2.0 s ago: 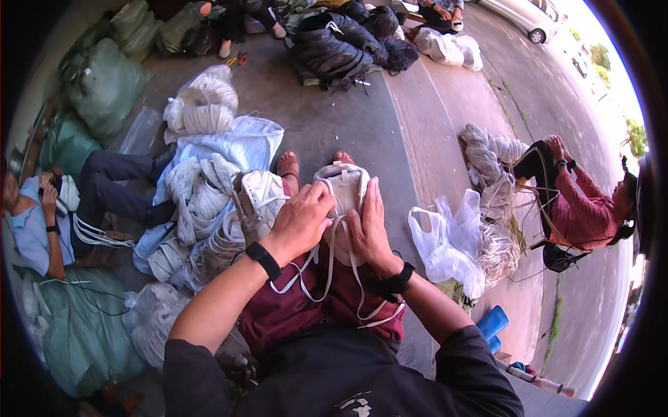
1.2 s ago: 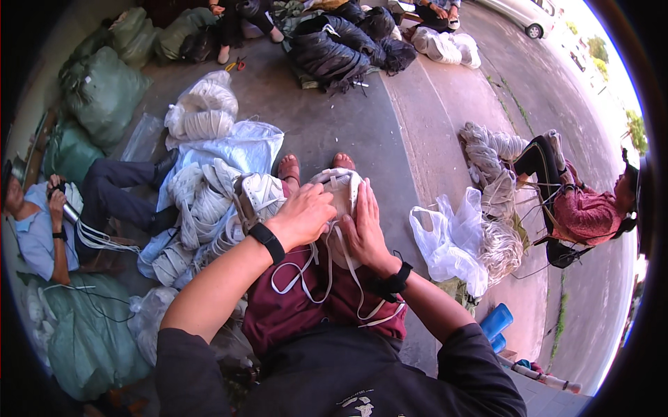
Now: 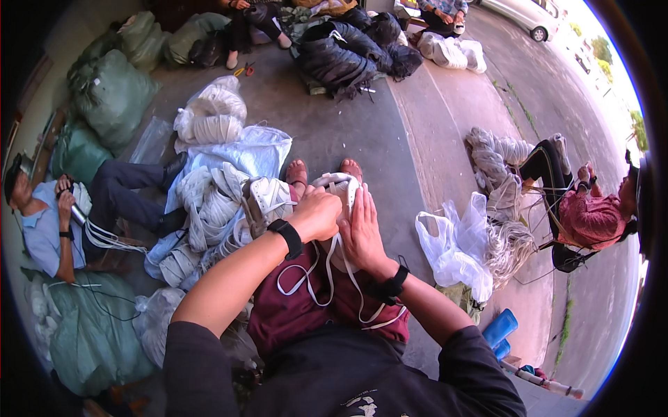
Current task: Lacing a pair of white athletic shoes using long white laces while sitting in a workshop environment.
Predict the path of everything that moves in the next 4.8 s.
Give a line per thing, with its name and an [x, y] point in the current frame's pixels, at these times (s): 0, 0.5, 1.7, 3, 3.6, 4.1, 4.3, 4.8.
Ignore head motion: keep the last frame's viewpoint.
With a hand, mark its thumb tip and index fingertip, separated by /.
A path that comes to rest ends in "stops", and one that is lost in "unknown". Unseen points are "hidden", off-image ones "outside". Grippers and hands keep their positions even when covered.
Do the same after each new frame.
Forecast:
long white shoelace: [337, 240] [337, 240] [337, 240] [325, 227] [321, 225] stops
left hand: [336, 220]/[331, 217] [339, 220]/[331, 218] [338, 197]/[335, 190] [325, 224]/[325, 231] [321, 219]/[326, 232] [322, 219]/[328, 230] [324, 218]/[329, 231] [320, 219]/[324, 233]

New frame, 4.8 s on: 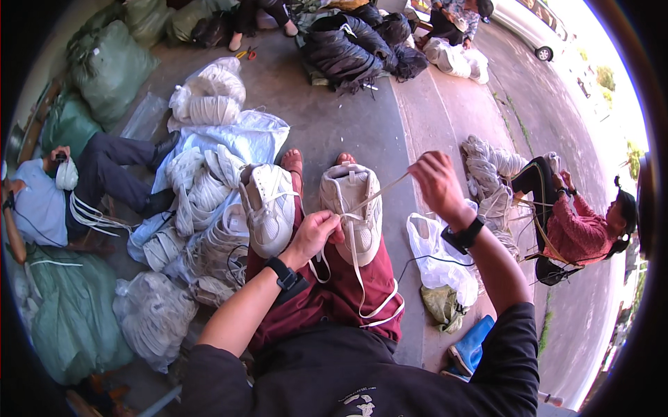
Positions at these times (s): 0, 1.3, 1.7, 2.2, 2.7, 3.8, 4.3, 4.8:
long white shoelace: [348, 216] [354, 216] [350, 217] [350, 216] [359, 215] [369, 212] [369, 211] [360, 245]
left hand: [340, 213]/[342, 228] [350, 218]/[353, 220] [347, 217]/[350, 224] [347, 228]/[344, 212] [360, 231]/[346, 206] [359, 224]/[344, 187] [359, 222]/[347, 186] [360, 230]/[352, 195]
right hand: [421, 172]/[418, 168] [372, 211]/[376, 203] [372, 210]/[375, 205] [427, 194]/[431, 195] [451, 162]/[452, 177] [435, 159]/[437, 166] [448, 151]/[455, 165] [380, 292]/[380, 290]

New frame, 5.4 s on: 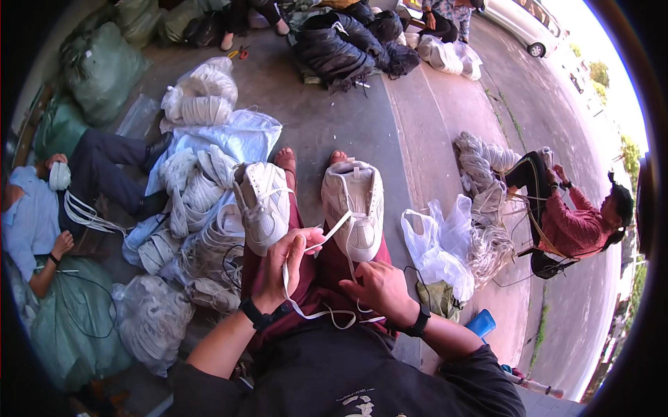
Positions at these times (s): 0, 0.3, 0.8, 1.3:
left hand: [303, 232]/[322, 232] [295, 236]/[313, 237] [259, 268]/[276, 250] [338, 225]/[349, 198]
right hand: [351, 280]/[366, 278] [377, 265]/[374, 274] [498, 176]/[494, 179] [483, 179]/[481, 174]

